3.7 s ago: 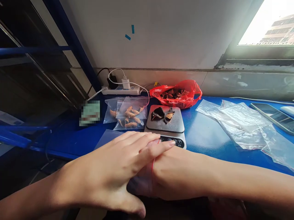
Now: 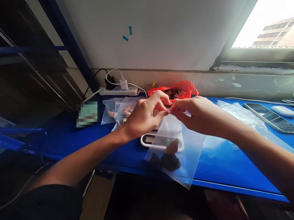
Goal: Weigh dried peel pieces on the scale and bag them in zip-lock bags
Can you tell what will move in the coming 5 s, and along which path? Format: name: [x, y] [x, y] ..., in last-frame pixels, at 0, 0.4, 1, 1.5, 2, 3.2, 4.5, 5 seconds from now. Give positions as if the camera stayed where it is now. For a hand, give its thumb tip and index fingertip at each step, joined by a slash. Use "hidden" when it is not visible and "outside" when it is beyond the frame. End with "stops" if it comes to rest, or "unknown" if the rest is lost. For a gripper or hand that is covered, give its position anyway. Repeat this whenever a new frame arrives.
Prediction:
clear zip-lock bag: [175, 150] [157, 149] [152, 126] [117, 104] [127, 106] stops
dark dried peel pieces: [168, 158] [155, 156] [151, 141] [114, 111] [118, 109] hidden hidden hidden
red plastic bag of peel: [175, 92] [175, 92] [175, 92] [175, 92] [175, 92] [175, 92] [170, 96] [171, 96]
left hand: [169, 113]/[169, 105] [159, 110]/[154, 108] [131, 103]/[107, 110] [113, 87]/[114, 85] [132, 103]/[132, 98] [132, 107]/[132, 101] [132, 109]/[132, 102] unknown
right hand: [177, 114]/[174, 118] [164, 112]/[167, 118] [186, 106]/[187, 112] [210, 109]/[211, 107] [207, 113]/[210, 107] [192, 107]/[188, 107] [171, 92]/[170, 93] unknown

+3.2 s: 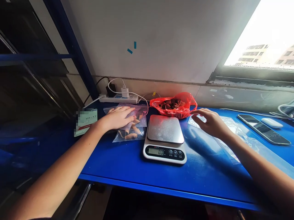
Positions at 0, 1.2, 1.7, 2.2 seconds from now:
right hand: [193, 118]/[189, 117] [172, 102]/[170, 103] unknown

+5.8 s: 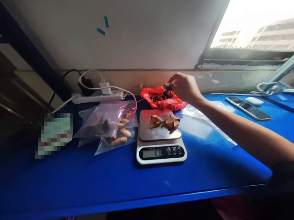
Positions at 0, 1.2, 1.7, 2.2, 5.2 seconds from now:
right hand: [170, 87]/[167, 87] [169, 99]/[166, 100] [165, 97]/[160, 99] [162, 91]/[158, 95] [161, 95]/[159, 97]

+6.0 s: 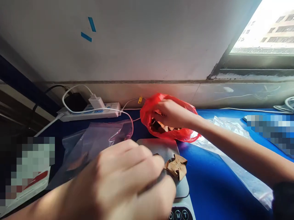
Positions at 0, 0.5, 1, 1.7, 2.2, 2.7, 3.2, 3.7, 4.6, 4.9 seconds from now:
red plastic bag of peel: [168, 121] [165, 122] [170, 121] [169, 121] [170, 121] [171, 119] [172, 119] [172, 118] [173, 118] [175, 118]
left hand: [155, 185]/[160, 185] [134, 138]/[139, 144] [155, 127]/[154, 132] [160, 122]/[157, 126] [157, 111]/[163, 111] [167, 132]/[163, 133] [164, 129]/[162, 131] [164, 132]/[163, 131] [170, 124]/[168, 124] [163, 135]/[167, 131]

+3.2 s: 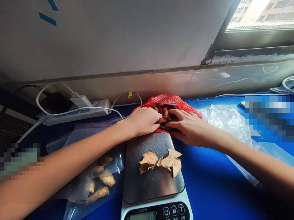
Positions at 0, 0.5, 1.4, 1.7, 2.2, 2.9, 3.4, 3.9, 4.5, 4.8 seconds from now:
red plastic bag of peel: [165, 112] [165, 112] [167, 112] [168, 111] [169, 122] stops
left hand: [158, 124]/[156, 126] [159, 127]/[157, 126] [164, 118]/[163, 118] [155, 131]/[161, 126] [144, 147]/[148, 142] [101, 149]/[112, 133] [103, 154]/[112, 140] [92, 155]/[102, 141] [104, 159]/[114, 149] [111, 160]/[118, 149]
right hand: [171, 132]/[165, 129] [171, 132]/[168, 129] [171, 129]/[168, 122] [172, 129]/[168, 118] [194, 210]/[184, 195] [199, 171]/[192, 160] [216, 138]/[210, 126] unknown

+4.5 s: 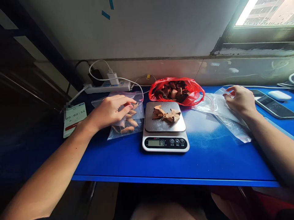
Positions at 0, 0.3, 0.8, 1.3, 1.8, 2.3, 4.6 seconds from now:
left hand: [131, 106]/[136, 104] [136, 107]/[139, 105] [157, 106]/[157, 107] [149, 95]/[147, 98] [138, 103]/[137, 105] [137, 117]/[150, 111] [115, 95]/[125, 115]
right hand: [224, 96]/[225, 92] [221, 98]/[220, 96] [222, 99]/[219, 97] [221, 99]/[218, 97] [221, 98]/[220, 95] [222, 99]/[219, 96] [141, 124]/[143, 110]

